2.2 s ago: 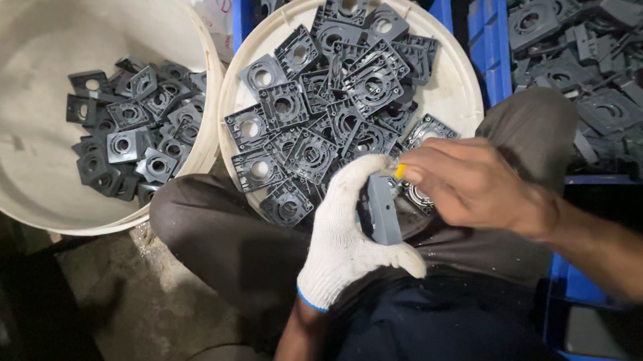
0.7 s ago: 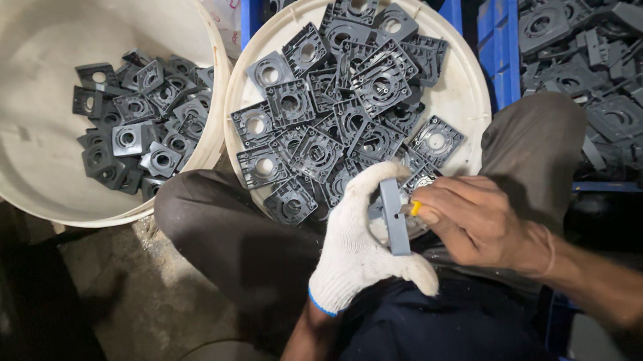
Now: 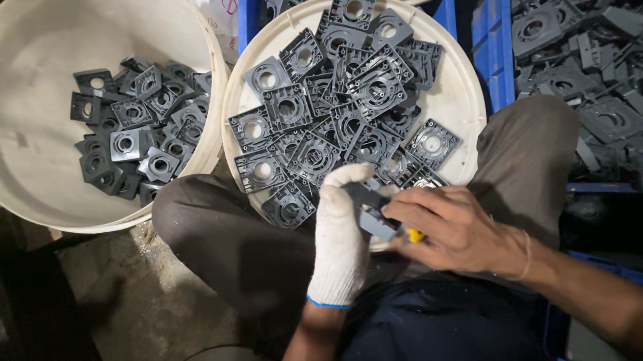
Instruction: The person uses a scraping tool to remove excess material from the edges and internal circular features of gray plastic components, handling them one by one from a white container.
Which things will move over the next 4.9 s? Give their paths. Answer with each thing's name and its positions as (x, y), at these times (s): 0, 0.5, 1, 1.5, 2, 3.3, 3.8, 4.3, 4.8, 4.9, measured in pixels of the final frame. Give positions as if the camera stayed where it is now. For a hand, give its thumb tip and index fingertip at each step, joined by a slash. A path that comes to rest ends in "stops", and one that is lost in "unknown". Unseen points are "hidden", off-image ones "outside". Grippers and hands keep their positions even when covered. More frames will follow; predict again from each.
yellow-handled scraping knife: (414, 235) (397, 182) (396, 193) (399, 192) (408, 185) (408, 165) (398, 178) (421, 140) (422, 141) (405, 176)
gray square plastic component: (373, 212) (357, 200) (384, 206) (388, 204) (387, 201) (358, 185) (363, 189) (101, 142) (63, 99) (63, 99)
gray square plastic component: hidden hidden hidden hidden hidden hidden hidden hidden (377, 172) (370, 198)
left hand: (335, 190)/(362, 170) (394, 216)/(347, 159) (403, 222)/(369, 163) (411, 222)/(365, 165) (411, 222)/(365, 160) (334, 181)/(356, 167) (339, 185)/(359, 171) (176, 172)/(213, 143) (381, 226)/(315, 153) (412, 230)/(365, 147)
right hand: (394, 241)/(392, 211) (394, 195)/(383, 175) (377, 244)/(410, 194) (390, 242)/(406, 189) (397, 236)/(417, 184) (395, 210)/(410, 159) (387, 224)/(415, 176) (399, 144)/(404, 133) (392, 158)/(384, 142) (380, 187)/(379, 174)

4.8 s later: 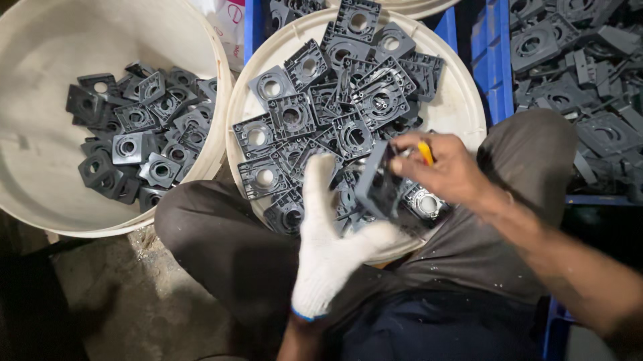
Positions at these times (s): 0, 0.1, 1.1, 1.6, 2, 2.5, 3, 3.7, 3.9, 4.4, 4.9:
yellow-handled scraping knife: (425, 151) (409, 186) (401, 218) (407, 201) (420, 249) (406, 176) (412, 207) (422, 240) (426, 186) (397, 181) (400, 234)
gray square plastic component: (381, 180) (376, 206) (380, 205) (399, 211) (387, 232) (394, 214) (398, 216) (374, 210) (407, 212) (382, 213) (375, 205)
left hand: (387, 234)/(322, 161) (417, 239)/(371, 157) (405, 226)/(368, 158) (423, 230)/(386, 158) (430, 234)/(382, 161) (443, 272)/(388, 165) (446, 272)/(390, 170) (359, 187)/(367, 169) (436, 253)/(380, 169) (434, 269)/(384, 172) (423, 255)/(360, 160)
right hand: (396, 168)/(388, 151) (384, 195)/(383, 183) (379, 240)/(414, 215) (390, 249)/(412, 196) (409, 280)/(420, 243) (414, 181)/(403, 172) (422, 209)/(411, 196) (391, 236)/(397, 207) (393, 208)/(407, 208) (403, 185)/(396, 177) (411, 240)/(402, 222)

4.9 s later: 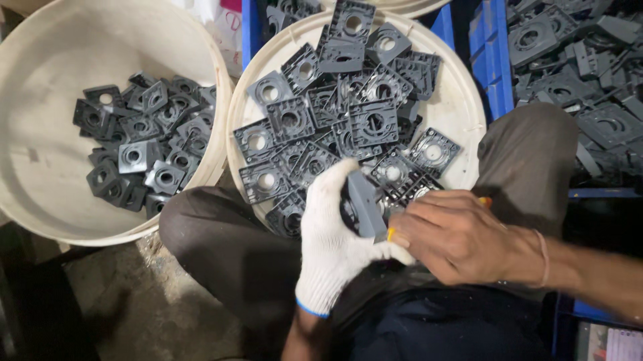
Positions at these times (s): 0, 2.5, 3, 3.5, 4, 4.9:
yellow-handled scraping knife: (392, 234) (379, 230) (412, 206) (406, 213) (439, 145) (412, 170)
gray square plastic component: (366, 206) (372, 196) (391, 210) (384, 217) (203, 124) (184, 111)
right hand: (403, 239)/(394, 222) (377, 240)/(382, 206) (399, 254)/(409, 194) (395, 257)/(419, 213) (410, 156)/(422, 149) (419, 189)/(406, 181)

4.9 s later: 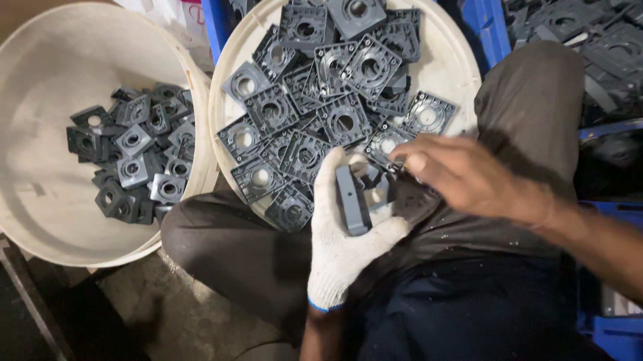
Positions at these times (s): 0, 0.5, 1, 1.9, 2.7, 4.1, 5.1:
yellow-handled scraping knife: (398, 154) (379, 176) (403, 202) (403, 197) (410, 219) (392, 189) (382, 154)
gray square plastic component: (354, 200) (373, 209) (364, 205) (362, 209) (357, 194) (378, 207) (383, 208)
left hand: (400, 229)/(342, 158) (421, 254)/(364, 165) (411, 267)/(353, 163) (411, 276)/(350, 162) (337, 193)/(336, 165) (409, 224)/(356, 162) (364, 204)/(371, 168)
right hand: (409, 173)/(395, 165) (387, 183)/(382, 174) (409, 207)/(394, 203) (408, 203)/(394, 198) (380, 223)/(381, 197) (382, 250)/(403, 187) (376, 186)/(371, 155)

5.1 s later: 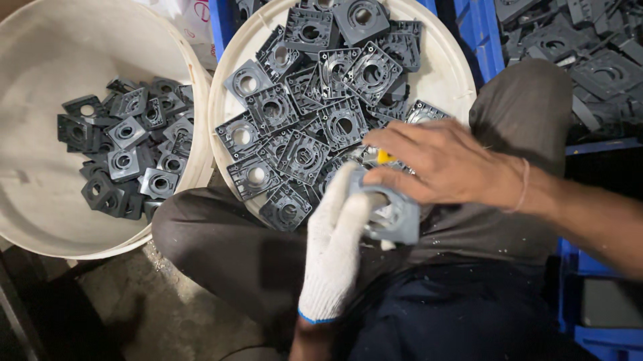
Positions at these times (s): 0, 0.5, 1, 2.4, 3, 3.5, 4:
yellow-handled scraping knife: (384, 155) (389, 176) (391, 187) (414, 160) (429, 195) (389, 186) (393, 219)
gray square plastic component: (385, 208) (354, 187) (355, 191) (111, 127) stops
gray square plastic component: hidden hidden hidden (412, 183) (395, 227) (378, 204) (365, 201)
left hand: (366, 203)/(373, 169) (331, 188)/(323, 160) (331, 190)/(335, 173) (338, 197)/(326, 172) (417, 275)/(408, 177) (404, 219)/(356, 157) (389, 212)/(342, 158)
right hand: (377, 186)/(373, 156) (381, 223)/(398, 172) (381, 216)/(400, 181) (428, 171)/(415, 151) (412, 218)/(403, 191) (385, 250)/(396, 180) (381, 236)/(403, 208)

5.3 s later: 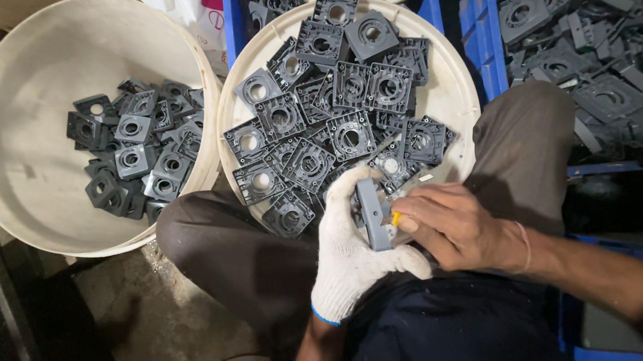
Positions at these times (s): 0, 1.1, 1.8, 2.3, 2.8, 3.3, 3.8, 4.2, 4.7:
yellow-handled scraping knife: (396, 218) (401, 185) (396, 202) (401, 199) (415, 226) (398, 168) (397, 192) (403, 209) (387, 130)
gray square plastic component: (373, 214) (368, 212) (387, 215) (389, 218) (384, 216) (401, 222) (369, 204) (370, 209) (130, 163)
left hand: (437, 272)/(372, 175) (412, 231)/(354, 171) (408, 244)/(368, 175) (415, 241)/(367, 174) (408, 238)/(358, 173) (376, 215)/(392, 188) (342, 202)/(353, 181) (350, 204)/(364, 189) (284, 195)/(289, 174)
right hand: (407, 223)/(398, 209) (399, 204)/(388, 180) (389, 253)/(410, 202) (392, 260)/(412, 197) (391, 253)/(416, 224) (389, 193)/(381, 169) (390, 243)/(406, 189) (393, 238)/(419, 203) (369, 136)/(384, 138)

